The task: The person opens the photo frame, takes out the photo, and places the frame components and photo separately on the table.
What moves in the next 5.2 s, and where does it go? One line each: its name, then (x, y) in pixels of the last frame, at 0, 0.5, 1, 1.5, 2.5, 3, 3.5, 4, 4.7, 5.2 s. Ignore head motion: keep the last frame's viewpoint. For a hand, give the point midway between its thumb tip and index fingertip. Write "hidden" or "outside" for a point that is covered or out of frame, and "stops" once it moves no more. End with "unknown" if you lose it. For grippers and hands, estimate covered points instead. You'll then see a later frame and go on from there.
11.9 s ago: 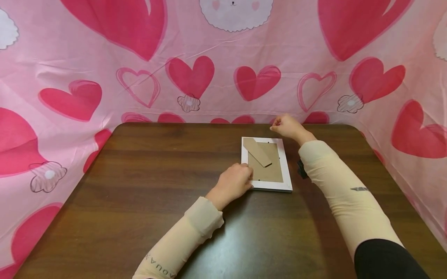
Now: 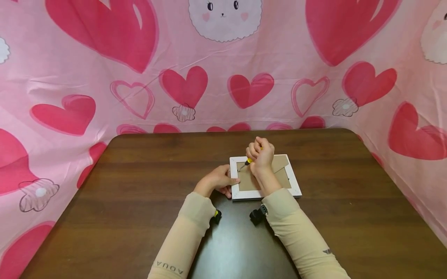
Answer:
yellow-handled screwdriver: (250, 160) (243, 159) (243, 158) (244, 158) (245, 160) (243, 159) (242, 158) (255, 148) (296, 143) (315, 156)
right hand: (260, 145) (247, 143) (236, 144) (248, 140) (251, 144) (235, 141) (244, 139) (262, 129) (291, 131) (304, 147)

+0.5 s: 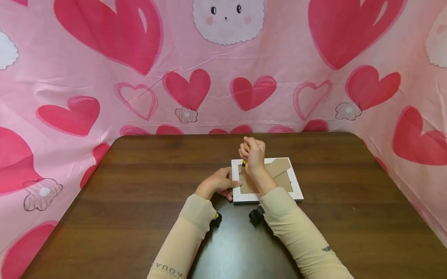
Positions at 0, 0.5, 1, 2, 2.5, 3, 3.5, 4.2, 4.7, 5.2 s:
yellow-handled screwdriver: (244, 161) (245, 161) (245, 160) (247, 163) (245, 161) (243, 160) (256, 151) (298, 146) (318, 159) (316, 160)
right hand: (249, 146) (237, 147) (250, 142) (253, 146) (237, 143) (245, 142) (264, 132) (293, 134) (306, 150) (311, 157)

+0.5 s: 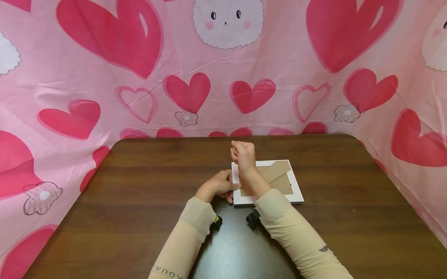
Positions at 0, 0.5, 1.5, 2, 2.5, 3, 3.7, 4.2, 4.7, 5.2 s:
yellow-handled screwdriver: (245, 163) (245, 163) (247, 165) (245, 164) (244, 163) (257, 153) (297, 149) (317, 161) (315, 162) hidden
right hand: (237, 149) (250, 145) (253, 149) (237, 146) (246, 144) (264, 134) (293, 136) (306, 152) (310, 159) (305, 150)

